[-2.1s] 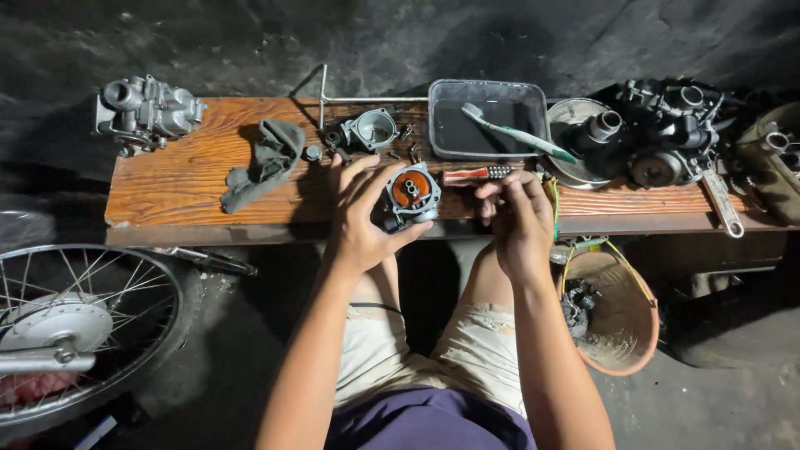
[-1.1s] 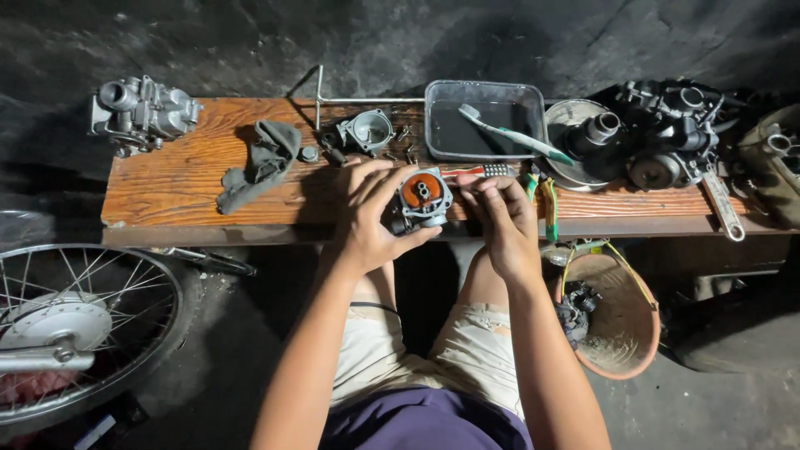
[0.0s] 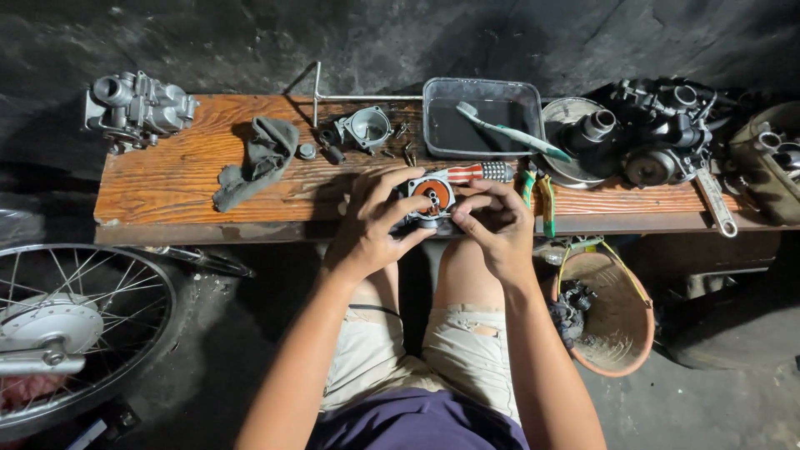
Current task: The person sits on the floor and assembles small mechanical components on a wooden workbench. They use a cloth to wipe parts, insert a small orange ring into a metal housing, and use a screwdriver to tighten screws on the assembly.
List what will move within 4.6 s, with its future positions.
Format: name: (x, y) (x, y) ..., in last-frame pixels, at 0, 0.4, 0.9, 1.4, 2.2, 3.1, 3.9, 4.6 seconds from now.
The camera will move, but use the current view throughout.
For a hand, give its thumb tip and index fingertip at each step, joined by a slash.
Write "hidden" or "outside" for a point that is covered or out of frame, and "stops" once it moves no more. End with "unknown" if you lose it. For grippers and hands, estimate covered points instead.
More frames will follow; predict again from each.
left hand: (431, 229)/(431, 202) (439, 229)/(437, 211) (439, 229)/(436, 214) (441, 226)/(441, 215) (438, 214)/(432, 202) (438, 213)/(432, 192) stops
right hand: (453, 216)/(473, 182) (449, 217)/(467, 185) (449, 216)/(468, 185) (450, 213)/(469, 185) (450, 214)/(458, 208) (449, 213)/(451, 212) stops

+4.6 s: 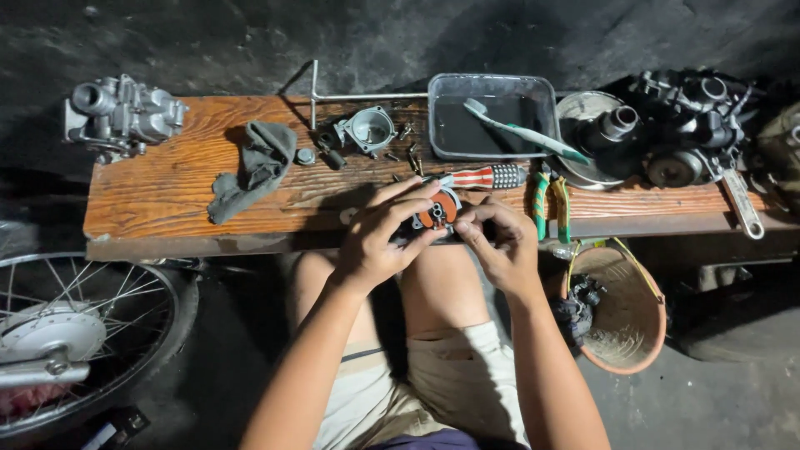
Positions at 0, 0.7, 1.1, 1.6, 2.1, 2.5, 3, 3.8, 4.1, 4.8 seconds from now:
right hand: (453, 223)/(458, 224) (457, 222)/(460, 219) (455, 226)/(459, 221) (450, 223)/(454, 220) (457, 226)/(460, 217) (458, 225)/(460, 221) (458, 229)/(466, 221) (455, 236)/(461, 232) (455, 238)/(458, 234) (458, 236)/(470, 237)

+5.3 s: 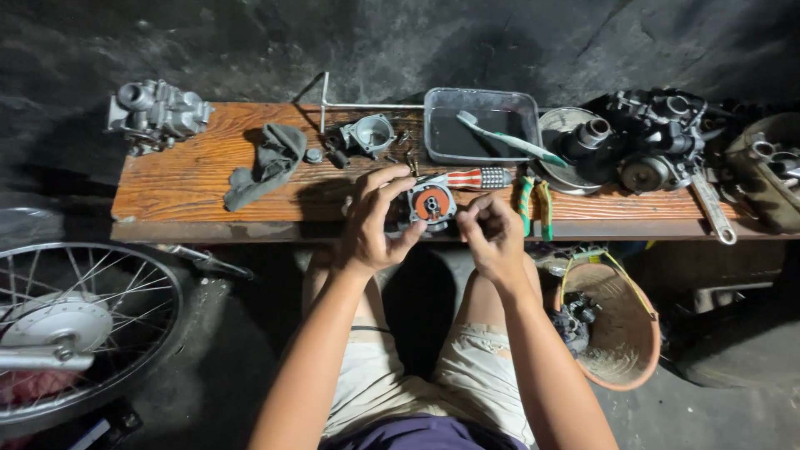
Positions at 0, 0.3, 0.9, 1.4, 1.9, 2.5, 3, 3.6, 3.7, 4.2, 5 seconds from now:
metal carburetor body with orange float: (430, 207) (427, 206) (427, 206) (413, 205) (338, 177) (357, 182) stops
left hand: (426, 224)/(414, 179) (344, 208)/(388, 172) (389, 213)/(364, 171) (427, 227)/(413, 179) (365, 194)/(317, 154) (380, 201)/(347, 164) (413, 176)/(404, 164) (415, 153)/(414, 151) (414, 157)/(415, 154) (443, 157)/(442, 160) (314, 166)/(316, 148)
right hand: (460, 214)/(464, 221) (466, 206)/(463, 217) (466, 210)/(468, 195) (474, 205)/(468, 193) (470, 204)/(464, 196) (466, 204)/(459, 197) (465, 206)/(460, 199) (463, 206)/(457, 201) (463, 206)/(457, 200) (462, 206)/(456, 200) (425, 197)/(428, 190)

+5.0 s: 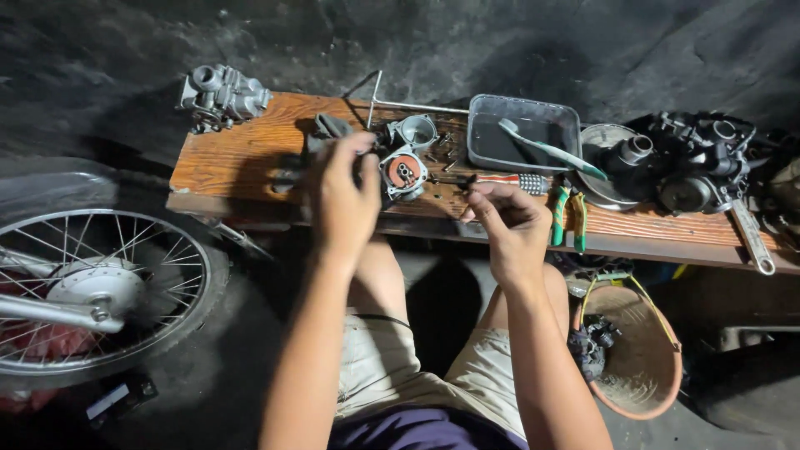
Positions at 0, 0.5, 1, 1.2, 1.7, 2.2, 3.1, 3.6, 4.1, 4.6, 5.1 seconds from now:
grey cloth rag: (321, 140) (303, 158) (311, 202) (314, 201) (320, 199) (317, 193) (314, 194) (356, 206) (426, 197) (452, 192) (471, 222)
left hand: (367, 154)/(372, 137) (284, 174)/(286, 175) (294, 207)/(294, 211) (288, 202)/(290, 205) (294, 204)/(293, 201) (312, 209)/(305, 207) (289, 188)/(281, 182) (334, 200)/(331, 201) (410, 189)/(414, 185) (458, 205)/(450, 198) (463, 201)/(465, 207)
right hand: (468, 194)/(472, 187) (354, 204)/(357, 192) (309, 222)/(306, 217) (311, 219)/(312, 215) (328, 210)/(326, 212) (320, 215)/(319, 206) (499, 144)/(479, 152) (472, 165)/(473, 172) (473, 160)/(469, 156) (455, 211)/(457, 204) (500, 220)/(496, 203)

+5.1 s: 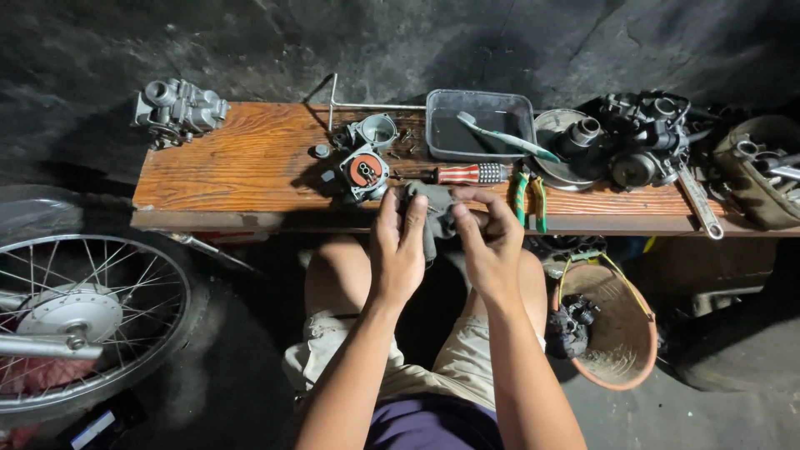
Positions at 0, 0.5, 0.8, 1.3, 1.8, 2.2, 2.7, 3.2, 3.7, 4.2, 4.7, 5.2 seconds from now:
grey cloth rag: (432, 211) (426, 212) (426, 210) (431, 222) (429, 220) (428, 229) (432, 215) (425, 222) (365, 206) (284, 172) stops
small brass jet: hidden hidden hidden hidden (439, 210) hidden hidden hidden (407, 203) (385, 194) (360, 186) hidden
left hand: (420, 191)/(423, 197) (428, 197)/(420, 209) (434, 201)/(430, 202) (414, 188)/(419, 203) (426, 202)/(431, 220) (447, 208)/(445, 213) (441, 210)/(431, 211) (435, 209)/(432, 205) (348, 196)/(341, 188) (291, 166)/(286, 156) (358, 192)/(352, 186) (347, 168)/(352, 162)
right hand: (459, 207)/(454, 191) (439, 212)/(442, 201) (430, 209)/(427, 205) (456, 210)/(457, 200) (440, 217)/(442, 213) (438, 224)/(444, 216) (433, 222)/(437, 213) (431, 217)/(435, 212) (416, 207)/(409, 208) (398, 189)/(388, 204) (370, 189)/(364, 188) (401, 188)/(396, 179)

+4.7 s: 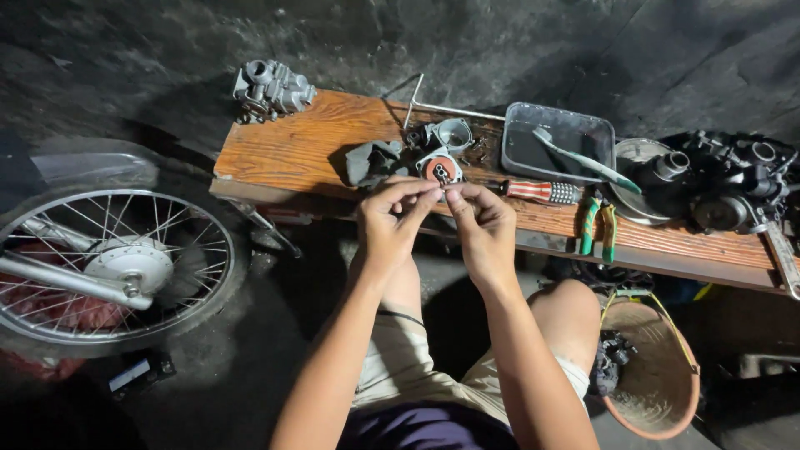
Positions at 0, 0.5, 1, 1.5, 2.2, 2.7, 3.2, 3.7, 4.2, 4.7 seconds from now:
left hand: (442, 192)/(438, 185) (435, 167)/(441, 162) (437, 168)/(449, 161) (442, 166)/(450, 166) stops
right hand: (449, 191)/(443, 189) (474, 195)/(472, 184) (463, 196)/(465, 179) stops

